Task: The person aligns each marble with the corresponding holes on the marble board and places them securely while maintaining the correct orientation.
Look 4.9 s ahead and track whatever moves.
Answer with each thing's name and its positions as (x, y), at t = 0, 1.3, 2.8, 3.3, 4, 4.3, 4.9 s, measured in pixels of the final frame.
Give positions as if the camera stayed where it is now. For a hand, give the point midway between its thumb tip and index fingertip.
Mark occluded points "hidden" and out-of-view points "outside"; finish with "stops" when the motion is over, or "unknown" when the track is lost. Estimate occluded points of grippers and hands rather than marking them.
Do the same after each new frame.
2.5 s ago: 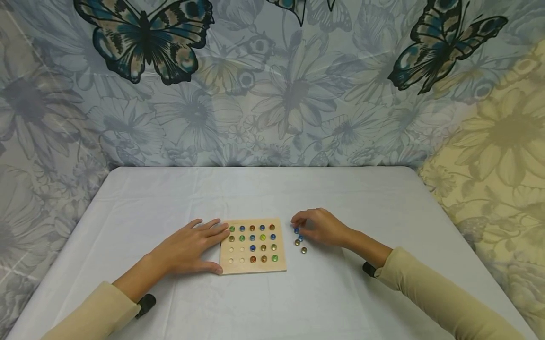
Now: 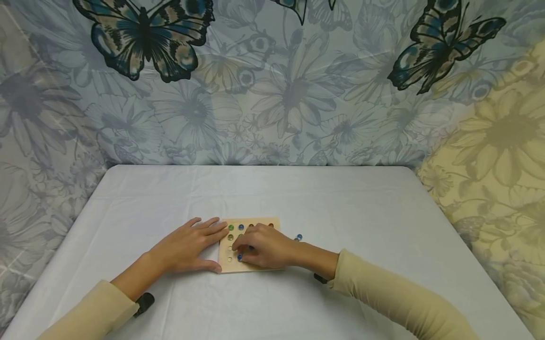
light blue glass marble: (299, 237) (299, 237) (290, 230) (274, 232) (252, 238) (246, 242) (241, 247)
right hand: (243, 256) (301, 236) (294, 229) (278, 231) (255, 240) (248, 242) (243, 245)

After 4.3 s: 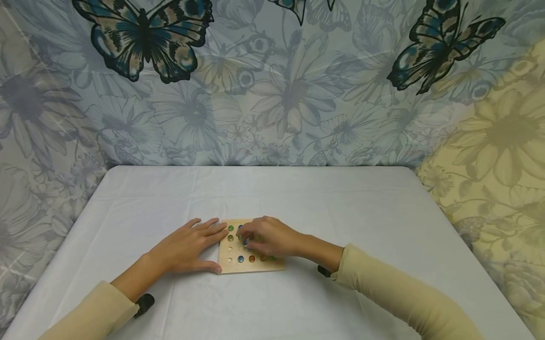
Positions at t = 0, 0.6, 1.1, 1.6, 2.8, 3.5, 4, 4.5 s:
amber glass marble: (295, 242) (295, 242) (295, 242) (295, 242) (295, 242) (292, 239) (282, 236) (266, 236)
right hand: (248, 243) (243, 246) (253, 241) (286, 234) (301, 240) (296, 237) (287, 236) (270, 238)

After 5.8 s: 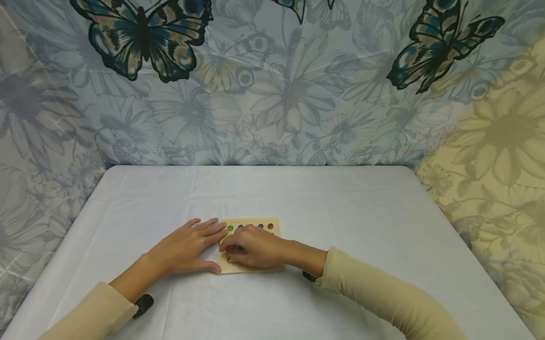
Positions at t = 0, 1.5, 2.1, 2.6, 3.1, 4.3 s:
right hand: (232, 257) (299, 238) (306, 248) unknown

